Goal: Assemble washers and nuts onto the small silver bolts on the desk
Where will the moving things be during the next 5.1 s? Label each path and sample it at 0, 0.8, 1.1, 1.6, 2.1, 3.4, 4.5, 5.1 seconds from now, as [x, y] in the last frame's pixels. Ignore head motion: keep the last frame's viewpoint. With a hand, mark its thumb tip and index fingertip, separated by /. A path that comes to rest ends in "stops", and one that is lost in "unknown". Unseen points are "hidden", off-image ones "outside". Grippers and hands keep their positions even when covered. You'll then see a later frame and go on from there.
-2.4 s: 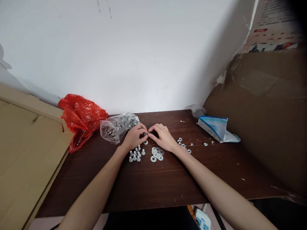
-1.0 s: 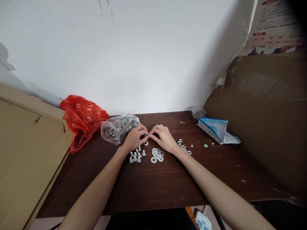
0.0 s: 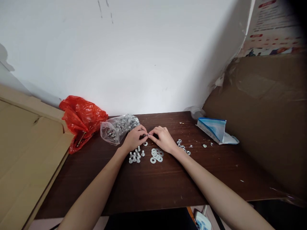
left hand: [148, 136]/[149, 137] [148, 137]/[148, 130] [147, 135]/[147, 133] [147, 136]/[148, 135] [146, 135]/[148, 135] [149, 137]/[151, 133] [147, 137]/[149, 138] [146, 135]/[148, 135]

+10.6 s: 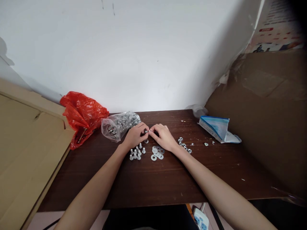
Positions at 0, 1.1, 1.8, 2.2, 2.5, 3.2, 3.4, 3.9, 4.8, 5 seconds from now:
silver bolt with washer and nut: [147, 132] [146, 133] [146, 132] [147, 132] [147, 132] [147, 132] [147, 132] [147, 131] [152, 128] [152, 130]
right hand: [149, 132]/[151, 133] [149, 133]/[150, 135] [149, 132]/[150, 134] [149, 130]/[151, 137] [149, 132]/[150, 132] [149, 131]/[152, 137] [149, 131]/[152, 136] [149, 131]/[151, 134] [155, 128]/[153, 128] [154, 128]/[152, 129]

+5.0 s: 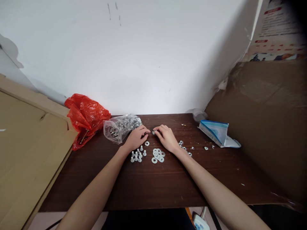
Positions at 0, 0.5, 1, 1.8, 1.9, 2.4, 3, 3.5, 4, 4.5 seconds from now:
small silver bolt: [141, 148] [141, 148] [141, 148] [141, 148] [141, 148] [141, 148] [141, 148] [141, 148] [143, 147] [147, 140]
flat silver washer: [147, 144] [147, 144] [147, 144] [147, 144] [147, 144] [148, 143] [148, 143] [149, 142] [149, 142] [150, 136]
left hand: [147, 135]/[151, 133] [148, 133]/[152, 133] [145, 133]/[150, 134] [142, 142]/[148, 144] [143, 145]/[148, 145] [146, 152]/[147, 149] [145, 146]/[148, 148] [145, 145]/[149, 146] [145, 149]/[147, 147] [149, 140]/[150, 137]
right hand: [156, 131]/[154, 131] [157, 131]/[154, 130] [155, 133]/[152, 132] [149, 144]/[147, 142] [148, 144]/[147, 143] [149, 144]/[147, 142] [149, 144]/[147, 142] [149, 144]/[150, 142] [150, 143]/[150, 143] [152, 137]/[151, 137]

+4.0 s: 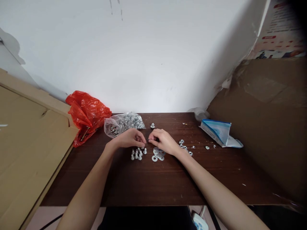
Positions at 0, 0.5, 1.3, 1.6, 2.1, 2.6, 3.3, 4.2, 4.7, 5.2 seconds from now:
small silver bolt: [143, 145] [148, 138] [156, 140] [154, 140] [151, 136] [149, 132] [148, 132] [149, 134] stops
flat silver washer: [150, 140] [151, 134] [159, 131] [154, 134] [153, 133] [150, 132] [148, 132] [150, 134] stops
silver hex nut: hidden hidden hidden hidden hidden hidden [178, 146] [177, 146] [174, 140] [171, 138]
left hand: [145, 146]/[147, 145] [149, 138]/[151, 135] [152, 140]/[153, 137] [152, 141]/[152, 139] [149, 138]/[149, 138] [150, 135]/[151, 135] [148, 136]/[149, 134] [150, 134]/[151, 133] [151, 135]/[151, 134] [152, 138]/[150, 135]
right hand: [150, 141]/[151, 141] [153, 135]/[152, 136] [160, 131]/[160, 131] [154, 133]/[155, 134] [154, 132]/[155, 134] [151, 132]/[151, 132] [151, 134]/[148, 132] [178, 149]/[180, 145] [175, 141]/[175, 139] [172, 139]/[172, 139]

